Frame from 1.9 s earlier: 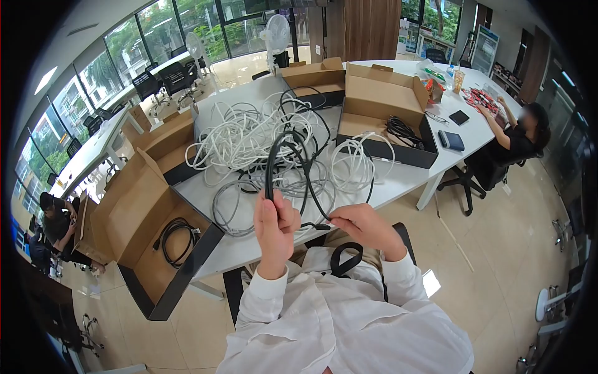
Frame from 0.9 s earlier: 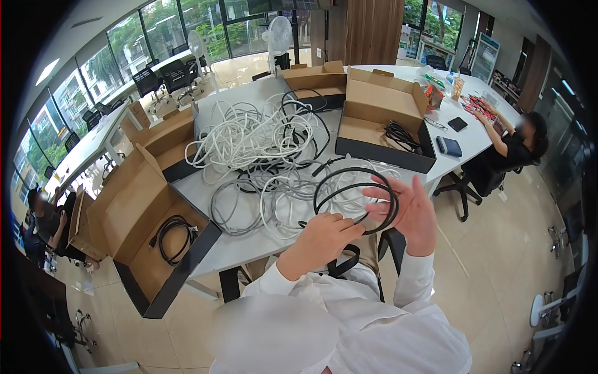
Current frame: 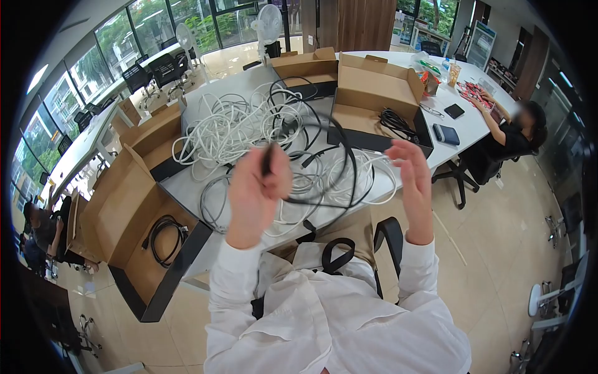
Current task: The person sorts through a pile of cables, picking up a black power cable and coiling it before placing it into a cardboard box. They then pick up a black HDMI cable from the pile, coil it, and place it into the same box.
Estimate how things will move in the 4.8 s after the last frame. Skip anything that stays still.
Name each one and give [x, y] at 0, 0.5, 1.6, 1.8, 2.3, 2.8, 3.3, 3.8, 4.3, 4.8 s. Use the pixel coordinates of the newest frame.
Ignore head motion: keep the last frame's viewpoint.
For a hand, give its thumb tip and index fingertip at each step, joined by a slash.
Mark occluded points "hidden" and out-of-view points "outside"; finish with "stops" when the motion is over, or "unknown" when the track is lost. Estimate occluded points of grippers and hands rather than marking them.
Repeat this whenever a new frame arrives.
black HDMI cable: [313, 161] [201, 52] [271, 102] [323, 143] [354, 186] [348, 206] [321, 181] [312, 197] [310, 201] [310, 206]
coiled white cable: [360, 176] [343, 166] [332, 160] stops
left hand: [257, 146]/[269, 167] [99, 38]/[109, 50] [229, 133]/[252, 155] [311, 180]/[322, 193] [351, 226]/[342, 219] [351, 251]/[339, 237] [319, 220]/[320, 226] [273, 171]/[296, 185] [265, 182]/[311, 190] [270, 199]/[309, 186]
right hand: [397, 160]/[395, 142] [340, 172]/[347, 160] [309, 159]/[308, 140] [311, 175]/[294, 171] [327, 192]/[314, 191] [314, 195]/[299, 189] [311, 203]/[305, 179] [343, 156]/[321, 170] [338, 166]/[322, 161] [341, 162]/[323, 159]

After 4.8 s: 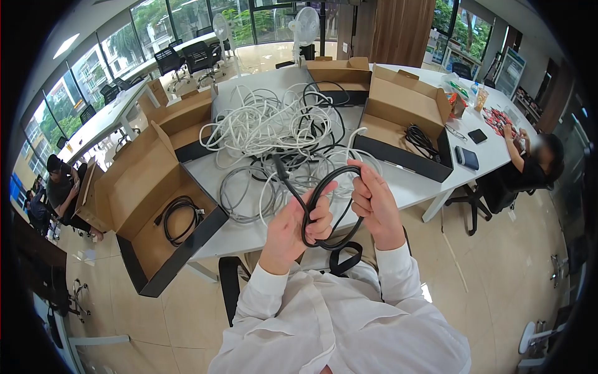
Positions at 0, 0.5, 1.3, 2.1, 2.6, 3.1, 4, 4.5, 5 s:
black HDMI cable: [332, 206] [329, 207] [308, 195] [334, 205] [354, 194] [324, 136] [293, 162] [327, 174] [322, 180]
left hand: [296, 192]/[333, 186] [306, 194]/[316, 211] [266, 185]/[274, 203] [331, 210]/[323, 214] [345, 191]/[329, 184] [293, 129]/[306, 137] [257, 167]/[277, 180] [295, 174]/[307, 197] [288, 172]/[298, 190]
right hand: [366, 168]/[350, 163] [347, 176]/[334, 172] [376, 180]/[360, 174] [365, 192]/[347, 218] [379, 194]/[383, 218] [365, 124]/[361, 117] [354, 175]/[347, 167] [348, 174]/[354, 168] [363, 171]/[368, 159]

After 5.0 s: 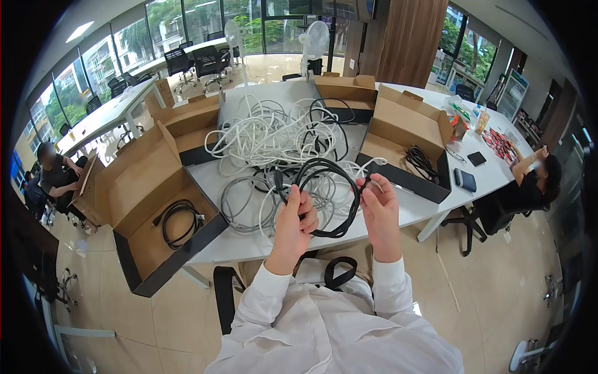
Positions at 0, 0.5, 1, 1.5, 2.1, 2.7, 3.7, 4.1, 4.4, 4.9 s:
black HDMI cable: [325, 196] [320, 208] [308, 210] [319, 202] [319, 199] [233, 179] [149, 247] stops
bunch of grey and white cables: [278, 204] [278, 204] [278, 204] [278, 204] [278, 204] [278, 204] [278, 204] [278, 204] [278, 204] [321, 193]
left hand: [293, 186]/[302, 205] [283, 196]/[300, 206] [283, 194]/[296, 201] [298, 204]/[312, 203] [292, 201]/[311, 196] [191, 184]/[212, 178] [141, 245]/[123, 235] [257, 229]/[245, 196] [343, 213]/[318, 168] [325, 223]/[315, 180]
right hand: [365, 190]/[371, 179] [364, 211]/[349, 198] [333, 234]/[328, 230] [336, 194]/[342, 193] [359, 186]/[356, 173] [344, 197]/[330, 184] [345, 199]/[338, 192] [381, 182]/[381, 175] [384, 182]/[366, 190] [348, 207]/[341, 211]

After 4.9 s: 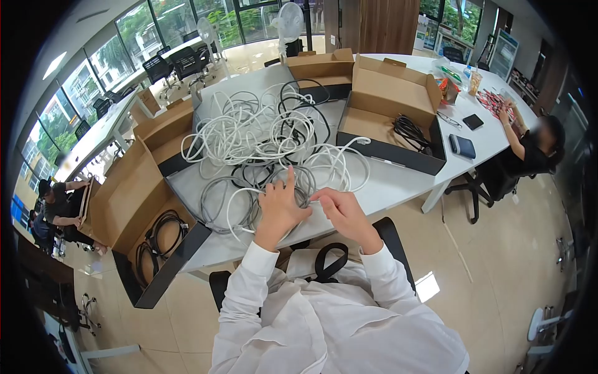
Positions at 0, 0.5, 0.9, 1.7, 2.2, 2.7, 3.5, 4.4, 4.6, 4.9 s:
black power cable: [256, 174] [256, 174] [256, 174] [257, 170] [258, 175] [272, 167] [337, 64] [250, 146] [251, 154] [238, 153]
bunch of grey and white cables: [276, 192] [240, 169] [229, 141] [212, 140] [212, 138] [203, 146] [233, 170] [211, 211] stops
left hand: [307, 213]/[290, 170] [267, 157]/[261, 133] [227, 127]/[228, 112] [207, 127]/[202, 115] [215, 130]/[208, 114] [207, 146]/[210, 123] [258, 177]/[258, 152] [228, 154]/[233, 143] [219, 160]/[230, 164] [199, 171]/[214, 177]
right hand: [321, 197]/[315, 201] [294, 220]/[292, 212] [264, 192]/[264, 169] [275, 183]/[270, 176] [281, 181]/[277, 179] [291, 162]/[288, 159] [343, 68]/[363, 74] [272, 143]/[279, 115] [283, 145]/[293, 110] [305, 133]/[306, 122]

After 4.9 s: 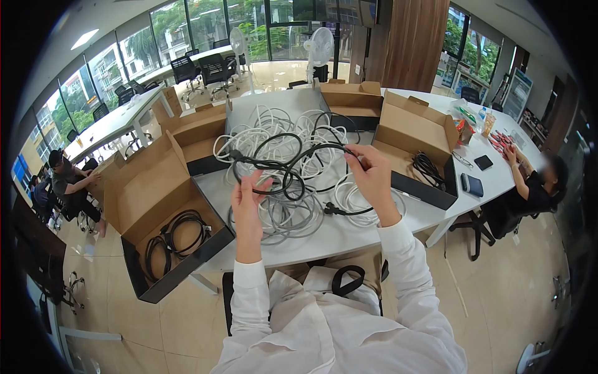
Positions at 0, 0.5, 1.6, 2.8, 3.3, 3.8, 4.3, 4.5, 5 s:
black power cable: [285, 166] [273, 176] [282, 185] [332, 206] [333, 206] [324, 210] [299, 201] [320, 209] [316, 205]
left hand: [243, 176]/[256, 184] [212, 186]/[224, 193] [234, 193]/[247, 198] [303, 213]/[317, 206] [290, 211]/[303, 212] [275, 208]/[287, 203] [245, 195]/[249, 187] [270, 196]/[275, 186] [264, 197]/[274, 187]
right hand: [348, 158]/[350, 149] [370, 167]/[373, 173] [343, 220]/[340, 201] [361, 211]/[356, 210] [358, 216]/[354, 207] [336, 237]/[329, 216] [361, 238]/[353, 237] [341, 225]/[332, 217] [378, 209]/[376, 211]

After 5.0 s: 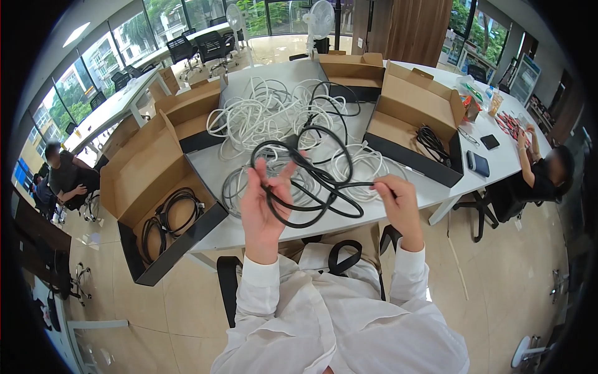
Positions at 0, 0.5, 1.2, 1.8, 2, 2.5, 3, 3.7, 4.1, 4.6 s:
black power cable: [308, 178] [267, 190] [270, 178] [280, 185] [282, 184] [292, 186] [298, 187] [291, 190] [291, 196] [307, 180]
left hand: [251, 170]/[262, 159] [203, 179]/[223, 184] [193, 187]/[211, 196] [210, 185]/[224, 197] [218, 185]/[236, 198] [237, 188]/[253, 190] [257, 187]/[275, 187] [222, 182]/[233, 167] [207, 184]/[222, 167] [230, 197]/[244, 165]
right hand: [377, 183]/[376, 185] [455, 166]/[443, 170] [356, 141]/[357, 141] [307, 187]/[306, 178] [310, 176]/[305, 179] [333, 177]/[328, 178] [307, 200]/[311, 192] [329, 204]/[329, 198] [331, 211]/[333, 204] [363, 178]/[363, 170]

